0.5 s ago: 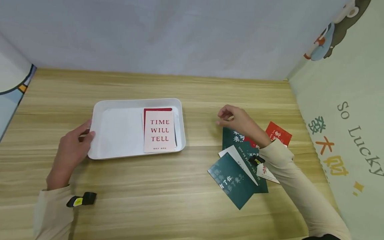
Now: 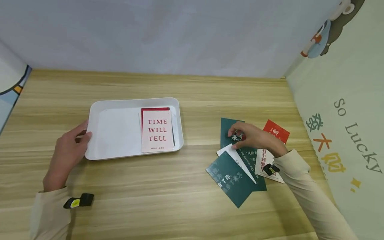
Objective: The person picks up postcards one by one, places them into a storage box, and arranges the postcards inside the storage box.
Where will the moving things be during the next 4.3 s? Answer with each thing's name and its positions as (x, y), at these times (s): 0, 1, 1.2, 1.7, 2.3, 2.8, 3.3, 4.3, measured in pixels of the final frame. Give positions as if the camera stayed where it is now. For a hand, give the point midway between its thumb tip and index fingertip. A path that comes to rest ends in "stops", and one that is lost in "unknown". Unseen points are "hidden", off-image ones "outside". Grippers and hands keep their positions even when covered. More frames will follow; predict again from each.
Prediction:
white postcard with green stripe: (241, 160) (240, 158) (238, 156) (233, 150) (230, 140) (227, 133) (216, 126) (186, 121)
right hand: (225, 140) (227, 144) (228, 142) (226, 134) (226, 122) (226, 114) (217, 108) (190, 102)

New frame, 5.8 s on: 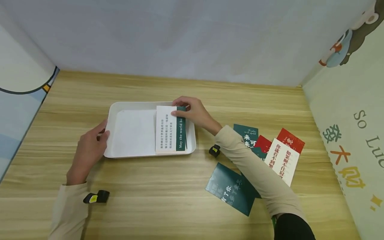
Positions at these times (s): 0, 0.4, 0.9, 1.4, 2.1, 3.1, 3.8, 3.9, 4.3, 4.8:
green postcard with three lines of white text: (250, 186) (250, 186) (250, 186) (250, 186) (250, 186) (262, 177) (262, 175) (261, 174) (254, 161) (249, 159)
right hand: (171, 110) (176, 106) (189, 114) (202, 121) (230, 136) (246, 151) (244, 146) (244, 145) (239, 138) (232, 135)

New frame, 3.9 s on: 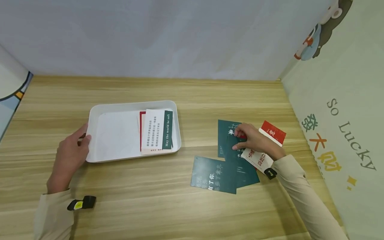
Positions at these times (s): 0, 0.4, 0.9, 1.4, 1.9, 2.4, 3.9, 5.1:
green postcard with three lines of white text: (239, 163) (232, 152) (226, 149) (225, 150) (224, 150) (225, 138) (198, 122) (159, 124)
right hand: (229, 141) (224, 134) (217, 131) (217, 129) (223, 133) (227, 122) (203, 106) (163, 107)

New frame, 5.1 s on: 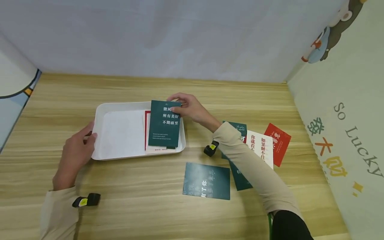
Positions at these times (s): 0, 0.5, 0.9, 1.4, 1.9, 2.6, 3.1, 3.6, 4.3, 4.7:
green postcard with three lines of white text: (164, 124) (160, 126) (160, 131) stops
right hand: (168, 107) (164, 109) (167, 105) (174, 109) (187, 117) (196, 149) (197, 168) (199, 177) (201, 172) (205, 168)

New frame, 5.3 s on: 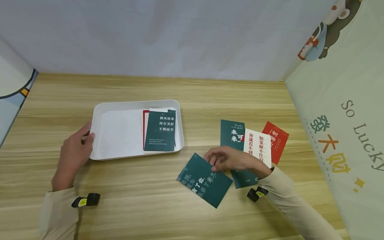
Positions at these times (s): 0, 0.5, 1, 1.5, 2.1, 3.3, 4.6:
green postcard with faded lettering: (205, 180) (203, 171) (203, 160) (201, 146) (188, 128) (167, 125) (159, 131)
right hand: (205, 163) (206, 156) (210, 148) (210, 136) (198, 124) (176, 118) (184, 120)

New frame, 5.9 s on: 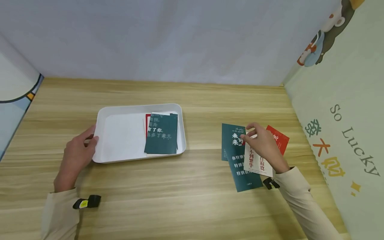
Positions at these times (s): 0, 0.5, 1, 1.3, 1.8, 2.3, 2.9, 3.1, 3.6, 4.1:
white postcard with red Chinese text: (258, 156) (258, 156) (259, 153) (259, 152) (261, 152) (262, 154) (261, 151) (260, 148) (252, 142) (239, 135)
right hand: (238, 132) (268, 134) (256, 146) (254, 146) (257, 145) (264, 143) (262, 141) (262, 139) (257, 134) (247, 129)

